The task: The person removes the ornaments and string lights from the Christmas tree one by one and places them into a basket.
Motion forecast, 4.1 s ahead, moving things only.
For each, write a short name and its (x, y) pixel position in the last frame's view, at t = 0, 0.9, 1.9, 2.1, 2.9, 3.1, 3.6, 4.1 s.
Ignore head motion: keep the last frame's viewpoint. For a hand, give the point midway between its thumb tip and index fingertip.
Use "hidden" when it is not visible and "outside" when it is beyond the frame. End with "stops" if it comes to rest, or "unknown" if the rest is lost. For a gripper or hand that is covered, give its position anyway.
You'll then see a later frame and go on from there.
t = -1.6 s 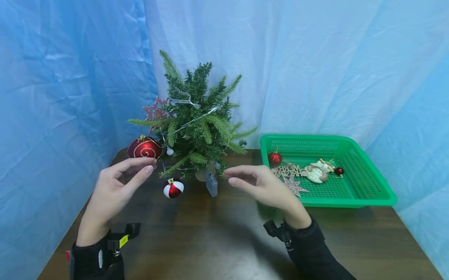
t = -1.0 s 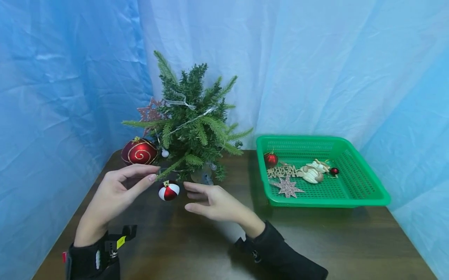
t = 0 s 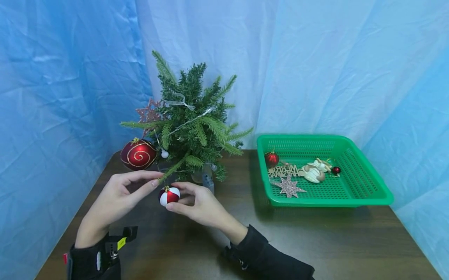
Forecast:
red and white ball ornament: (170, 197) (168, 198) (170, 194) (170, 194) (170, 194) (171, 193) (182, 189) (212, 173)
left hand: (159, 178) (160, 177) (154, 175) (153, 176) (150, 177) (148, 178) (153, 183) (175, 184)
right hand: (168, 195) (167, 197) (167, 192) (167, 192) (168, 192) (169, 192) (179, 187) (209, 175)

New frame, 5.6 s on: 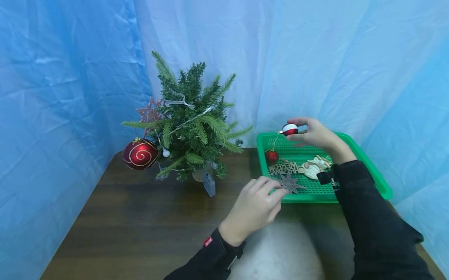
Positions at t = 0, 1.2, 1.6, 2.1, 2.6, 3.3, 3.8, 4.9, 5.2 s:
red and white ball ornament: (290, 130) (295, 152) (295, 157) stops
left hand: (281, 195) (277, 194) (275, 195) (275, 195) (275, 195) (275, 195) (273, 191) (157, 167) (129, 140)
right hand: (285, 130) (293, 151) (293, 156) (294, 157) (293, 160) (289, 154) (269, 150) (185, 201) (170, 195)

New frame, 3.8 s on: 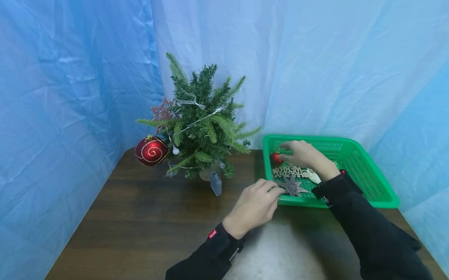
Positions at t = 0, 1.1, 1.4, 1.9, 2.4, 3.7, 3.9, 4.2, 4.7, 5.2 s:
left hand: (279, 193) (169, 163) (142, 136) (150, 125) (149, 126) (147, 125) (146, 125) (149, 124) (145, 122) (139, 120)
right hand: (276, 152) (192, 198) (178, 192) (164, 179) (146, 173) (140, 161) (140, 161) (140, 161) (139, 161) (138, 158)

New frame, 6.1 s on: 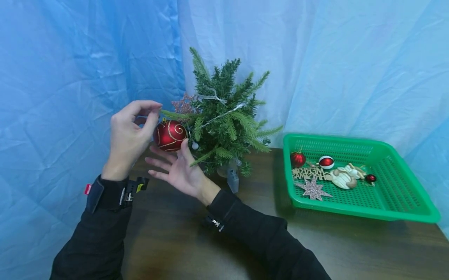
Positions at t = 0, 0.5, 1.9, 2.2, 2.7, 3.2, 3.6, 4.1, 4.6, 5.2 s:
large red ball ornament with gold swirls: (170, 135) (169, 137) (171, 154) (171, 159) (169, 165) (167, 171) (174, 180) (199, 187) (241, 165) (288, 149)
left hand: (158, 108) (158, 111) (155, 128) (158, 135) (158, 140) (156, 144) (160, 152) (185, 164) (219, 163) (263, 156)
right hand: (171, 137) (166, 141) (169, 155) (171, 160) (169, 165) (167, 173) (177, 181) (202, 188) (246, 164) (291, 150)

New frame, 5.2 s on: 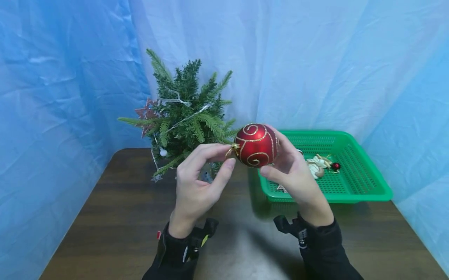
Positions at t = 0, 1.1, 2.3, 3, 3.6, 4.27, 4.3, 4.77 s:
large red ball ornament with gold swirls: (255, 145) (258, 143) (276, 132) (291, 156) (320, 164) (336, 172) stops
left hand: (229, 155) (237, 156) (261, 168) (276, 190) (275, 193) stops
right hand: (258, 146) (267, 143) (276, 128) (285, 152) (311, 160) (325, 166) stops

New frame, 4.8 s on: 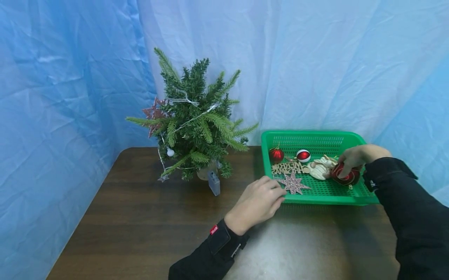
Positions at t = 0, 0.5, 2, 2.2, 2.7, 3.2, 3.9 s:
large red ball ornament with gold swirls: (345, 173) (345, 175) (341, 187) stops
left hand: (283, 196) (282, 195) (284, 191) (277, 189) (212, 171) (125, 126) unknown
right hand: (335, 168) (333, 167) (279, 148) (268, 146) (243, 125) (205, 100) unknown

